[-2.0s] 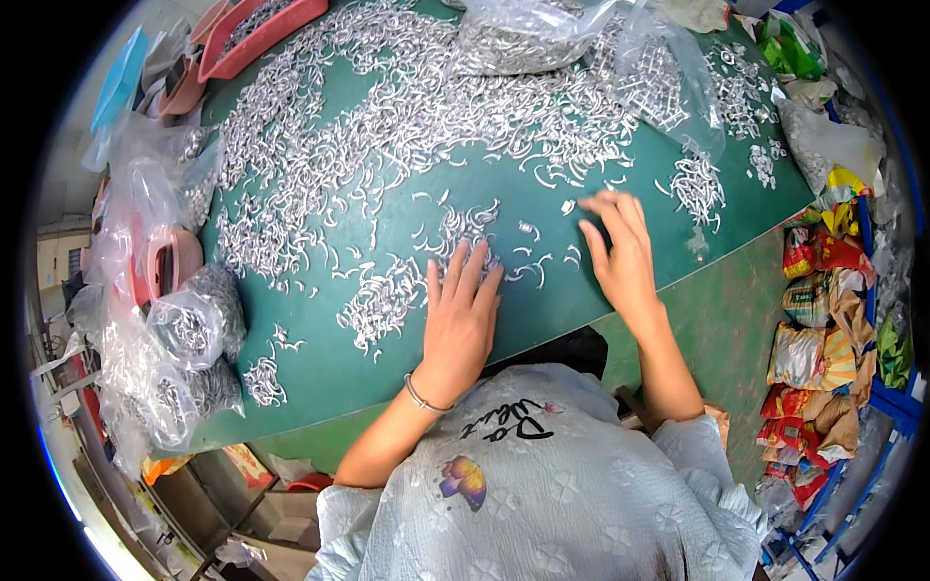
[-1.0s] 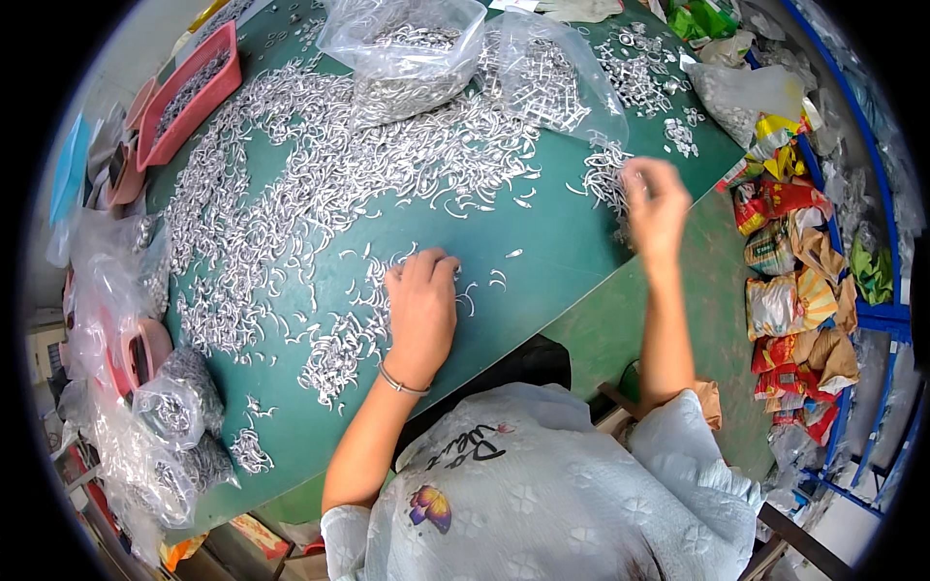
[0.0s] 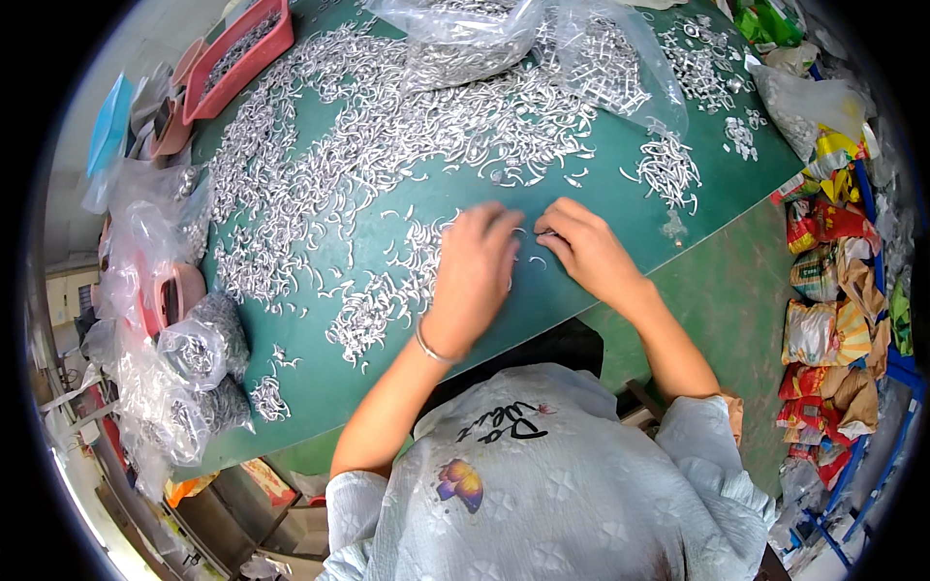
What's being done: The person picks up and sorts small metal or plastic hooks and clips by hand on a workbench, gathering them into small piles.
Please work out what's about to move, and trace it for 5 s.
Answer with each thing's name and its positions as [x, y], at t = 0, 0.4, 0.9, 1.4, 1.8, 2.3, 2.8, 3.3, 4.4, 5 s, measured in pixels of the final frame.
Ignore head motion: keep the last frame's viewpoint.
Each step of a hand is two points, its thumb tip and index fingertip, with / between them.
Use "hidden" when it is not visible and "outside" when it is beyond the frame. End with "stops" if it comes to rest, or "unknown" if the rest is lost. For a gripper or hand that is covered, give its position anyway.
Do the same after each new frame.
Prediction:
small bunch of silver hooks: hidden hidden hidden hidden [556, 253] [600, 241] stops
left hand: [504, 243]/[513, 216] [473, 295]/[490, 271] [468, 265]/[469, 229] [505, 268]/[519, 237] [527, 272]/[531, 234] [518, 300]/[518, 287] [454, 344]/[450, 334] [450, 351]/[447, 335] [461, 339]/[482, 329] [502, 325]/[483, 289]
right hand: [543, 247]/[541, 230] [564, 253]/[563, 240] [576, 192]/[581, 181] [581, 213]/[582, 201] [570, 259]/[570, 235] [598, 247]/[597, 229] [518, 271]/[512, 254] [508, 289]/[506, 274] [493, 343]/[487, 331] [500, 327]/[496, 321]

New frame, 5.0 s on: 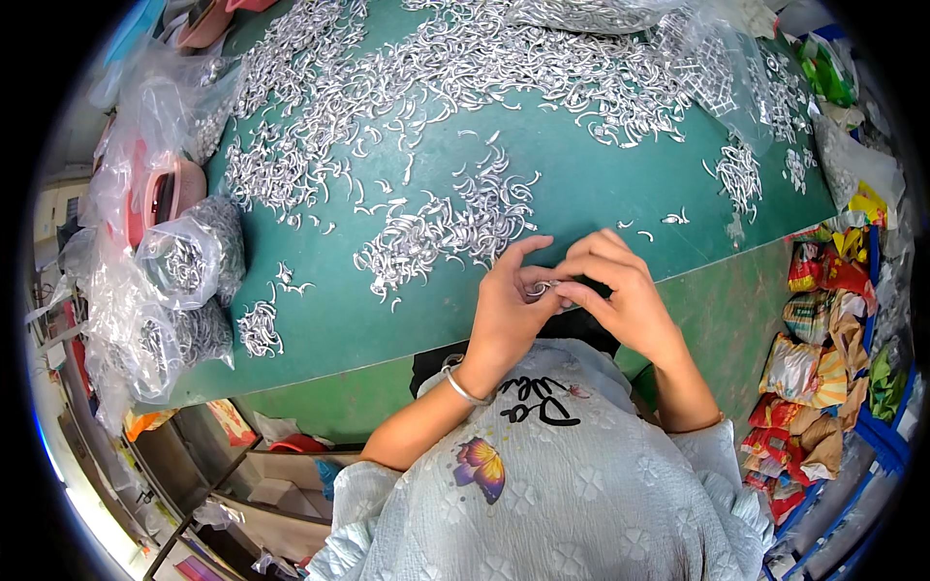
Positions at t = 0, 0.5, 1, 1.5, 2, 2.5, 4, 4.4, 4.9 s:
few curved silver hooks: [542, 289] [530, 295] [518, 302] [506, 308] [505, 328] hidden hidden hidden hidden
left hand: [564, 282]/[547, 240] [534, 284]/[552, 296] [499, 279]/[514, 275] [503, 273]/[532, 265] [507, 304]/[522, 284] [362, 328]/[390, 331] [353, 304]/[328, 295] [309, 289]/[293, 284] [306, 321]/[302, 324]
right hand: [568, 283]/[566, 275] [655, 213]/[658, 209] [550, 233]/[556, 225] [549, 283]/[550, 266] [559, 240]/[563, 234] [393, 315]/[391, 306] [324, 270]/[308, 261] [360, 294]/[352, 283] [324, 317]/[311, 303]

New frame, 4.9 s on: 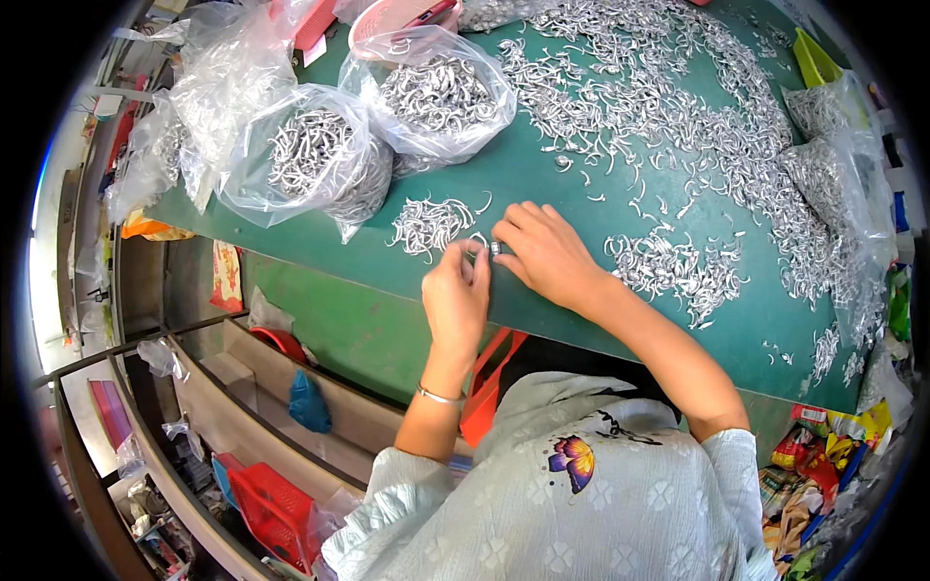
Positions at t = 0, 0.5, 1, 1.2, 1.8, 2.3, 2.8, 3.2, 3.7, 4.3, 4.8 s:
pile of curved silver hooks: [679, 270] [679, 270] [698, 261] [700, 262] [708, 274] [699, 259] [710, 277] [708, 268] stops
handful of curved silver hooks: hidden [556, 263] [540, 261] [545, 270] [562, 301] [584, 304] [606, 308] [622, 310] [647, 289] [671, 267] [691, 305]
left hand: [483, 253]/[477, 252] [547, 275]/[528, 250] [554, 267]/[540, 253] [551, 262]/[557, 255] [530, 263]/[582, 251] [601, 264]/[591, 247] [597, 246]/[587, 234] [609, 297]/[639, 294] [665, 296]/[675, 296] [682, 266]/[677, 255] [698, 263]/[719, 291]
right hand: [504, 261]/[506, 241] [585, 252]/[584, 228] [653, 294]/[660, 274] [656, 284]/[662, 265] [617, 268]/[616, 242] [668, 297]/[672, 280] [621, 263]/[625, 249] [645, 321]/[650, 311] [739, 292]/[743, 281] [766, 244]/[751, 224] [758, 280]/[754, 250]

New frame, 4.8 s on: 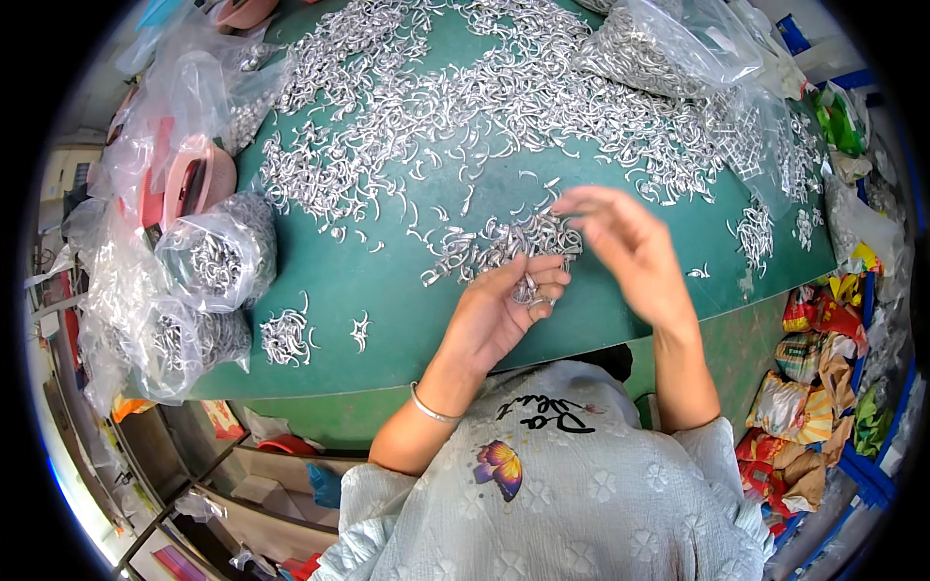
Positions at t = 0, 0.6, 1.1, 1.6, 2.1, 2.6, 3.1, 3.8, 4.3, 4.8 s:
handful of curved silver hooks: [526, 290] [533, 299] [528, 291] [524, 292] [506, 331] [514, 354] [544, 347] [519, 375] [516, 383] [531, 365]
left hand: [513, 244]/[557, 256] [526, 274]/[552, 250] [524, 258]/[554, 248] [519, 257]/[546, 252] [513, 297]/[542, 304] [528, 317]/[552, 317] [543, 315]/[572, 319] [530, 339]/[549, 362] [533, 345]/[554, 350] [535, 325]/[562, 324]
right hand: [586, 228]/[564, 197] [572, 191]/[578, 182] [544, 197]/[549, 181] [553, 249]/[555, 240] [587, 208]/[586, 199] [614, 248]/[621, 236] [590, 246]/[595, 233] [551, 299]/[546, 268] [625, 245]/[617, 231] [561, 341]/[567, 325]

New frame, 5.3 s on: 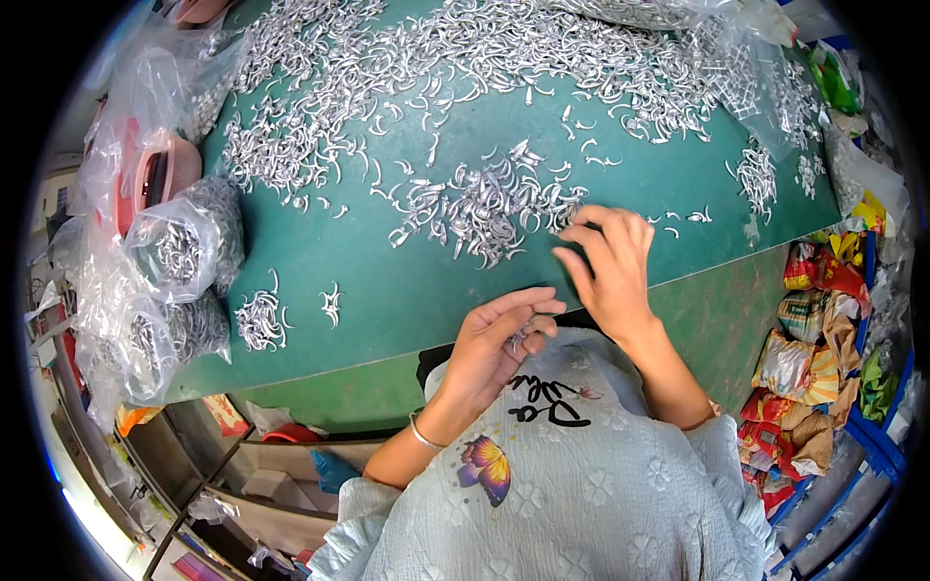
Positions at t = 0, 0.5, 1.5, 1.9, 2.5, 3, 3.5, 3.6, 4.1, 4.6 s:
handful of curved silver hooks: [517, 338] [513, 339] hidden hidden [550, 306] [552, 270] [551, 261] [559, 270] [547, 270] [550, 272]
left hand: [528, 307]/[547, 289] [520, 308]/[542, 284] [541, 264]/[562, 268] [545, 270]/[567, 273] [553, 258]/[583, 260] [545, 228]/[575, 231] [541, 230]/[568, 225] [550, 239]/[578, 232] [533, 231]/[569, 228] [538, 239]/[567, 231]
right hand: [560, 248]/[567, 237] [564, 238]/[570, 223] [614, 224]/[613, 212] [584, 212]/[589, 210] [586, 177]/[600, 164] [588, 226]/[598, 210] [576, 206]/[585, 181] [583, 155]/[594, 138] [561, 133]/[583, 121] [564, 118]/[573, 108]

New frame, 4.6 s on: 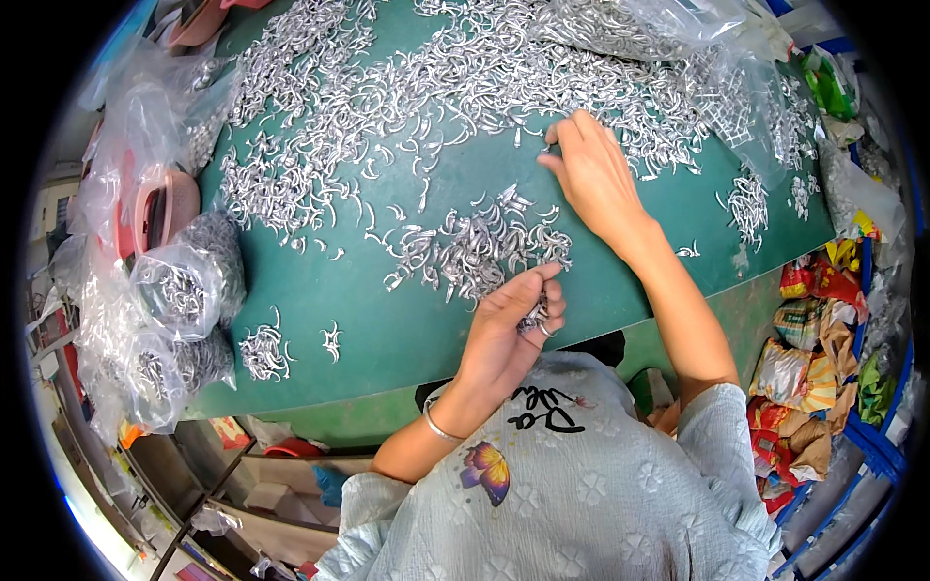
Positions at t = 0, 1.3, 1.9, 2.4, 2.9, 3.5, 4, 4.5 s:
pile of curved silver hooks: [477, 247] [477, 247] [477, 247] [503, 225] [504, 222] [512, 228] [510, 236] [510, 236]
handful of curved silver hooks: [535, 314] [332, 342] stops
left hand: [523, 283]/[552, 274] [302, 345]/[309, 324] [415, 339]/[408, 311] [403, 301]/[395, 280] [428, 330]/[423, 322] [407, 329]/[401, 310] [401, 321]/[394, 298] [387, 321]/[381, 303]
right hand: [549, 157]/[558, 147] [503, 308]/[488, 295] [455, 335]/[444, 319] [499, 265]/[484, 245] [482, 280]/[470, 270] [451, 290]/[441, 275] [443, 304]/[433, 289] [429, 330]/[420, 314]

